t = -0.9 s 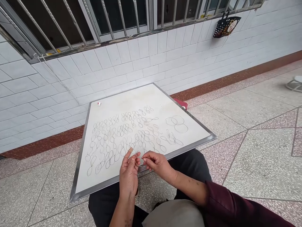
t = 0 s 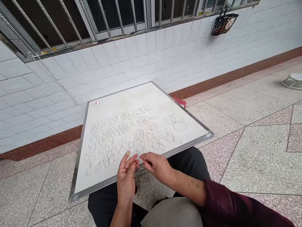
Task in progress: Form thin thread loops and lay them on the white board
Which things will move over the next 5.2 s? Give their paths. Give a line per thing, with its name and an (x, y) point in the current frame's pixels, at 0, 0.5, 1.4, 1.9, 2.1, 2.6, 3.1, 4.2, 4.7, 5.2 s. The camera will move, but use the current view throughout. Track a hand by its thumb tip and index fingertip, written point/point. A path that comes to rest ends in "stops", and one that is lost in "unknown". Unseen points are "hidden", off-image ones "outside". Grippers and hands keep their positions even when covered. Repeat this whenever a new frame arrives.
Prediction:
left hand: (134, 162)/(129, 152) (133, 162)/(128, 155) (138, 163)/(132, 155) (139, 165)/(133, 155) (137, 164)/(131, 155) (137, 164)/(131, 156) (140, 166)/(133, 156) stops
right hand: (144, 161)/(139, 160) (143, 164)/(139, 166) (138, 165)/(138, 162) (139, 168)/(139, 164) (138, 166)/(139, 164) (138, 165)/(141, 164) (139, 164)/(142, 164) (141, 163)/(141, 163) (140, 164)/(139, 162) (139, 164)/(142, 165)

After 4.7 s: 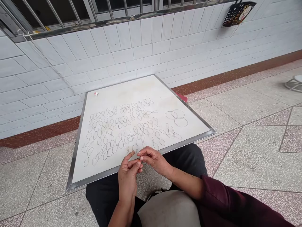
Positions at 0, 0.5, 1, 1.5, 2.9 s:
thin twisted thread loop: (139, 156) (139, 157) (139, 157) (138, 158) (143, 162)

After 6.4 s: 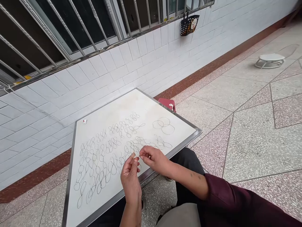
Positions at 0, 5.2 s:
left hand: (135, 158)/(133, 154) (137, 180)/(135, 174)
right hand: (142, 158)/(141, 158) (169, 131)/(167, 130)

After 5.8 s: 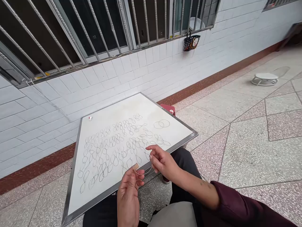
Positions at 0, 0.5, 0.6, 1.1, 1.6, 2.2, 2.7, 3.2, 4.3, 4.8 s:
large thin thread ring: (145, 168) (141, 176) (139, 176) (140, 175) (140, 181) (141, 185) (141, 189) (142, 190) (142, 185) (141, 184)
left hand: (133, 172)/(137, 167) (130, 179)/(134, 174) (130, 180)/(133, 175) (137, 181)/(142, 181) (138, 186)/(145, 191) (139, 185)/(145, 188) (141, 189)/(141, 176) (140, 188)/(140, 176) (135, 184)/(129, 173) (136, 182)/(130, 172)
right hand: (149, 158)/(146, 151) (146, 166)/(140, 164) (145, 168)/(140, 167) (146, 171)/(141, 170) (144, 177)/(139, 178) (143, 179)/(141, 182) (143, 182)/(142, 185) (142, 183)/(143, 186) (144, 173)/(142, 176) (150, 180)/(139, 176)

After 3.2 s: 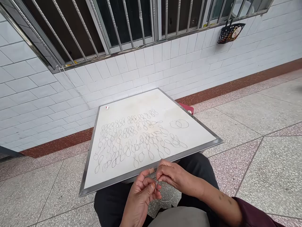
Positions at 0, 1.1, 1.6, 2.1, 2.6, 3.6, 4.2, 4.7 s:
large thin thread ring: (157, 185) (156, 180) (156, 178) (159, 183) (161, 188) (154, 173) (151, 172) (151, 178)
left hand: (155, 183)/(155, 170) (150, 177)/(143, 165) (151, 176)/(144, 165) (157, 178)/(148, 165) (161, 183)/(152, 166) (152, 175)/(150, 160) (152, 176)/(145, 160) (154, 177)/(142, 164)
right hand: (158, 179)/(158, 182) (160, 169)/(156, 172) (167, 178)/(154, 170) (169, 181)/(152, 170) (158, 184)/(156, 177) (152, 171)/(154, 172) (150, 171)/(149, 171) (148, 175)/(147, 175)

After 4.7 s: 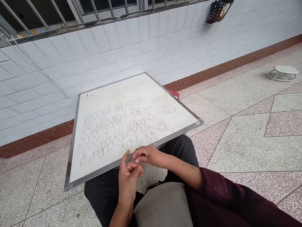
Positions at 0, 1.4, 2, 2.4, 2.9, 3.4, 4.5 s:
left hand: (141, 163)/(129, 151) (135, 163)/(131, 154) (137, 163)/(134, 153) (140, 164)/(135, 154) (140, 165)/(132, 153) (141, 164)/(134, 152) (140, 159)/(126, 148)
right hand: (135, 162)/(134, 162) (135, 162)/(132, 160) (136, 156)/(133, 155) (136, 158)/(136, 157) (137, 160)/(136, 159) stops

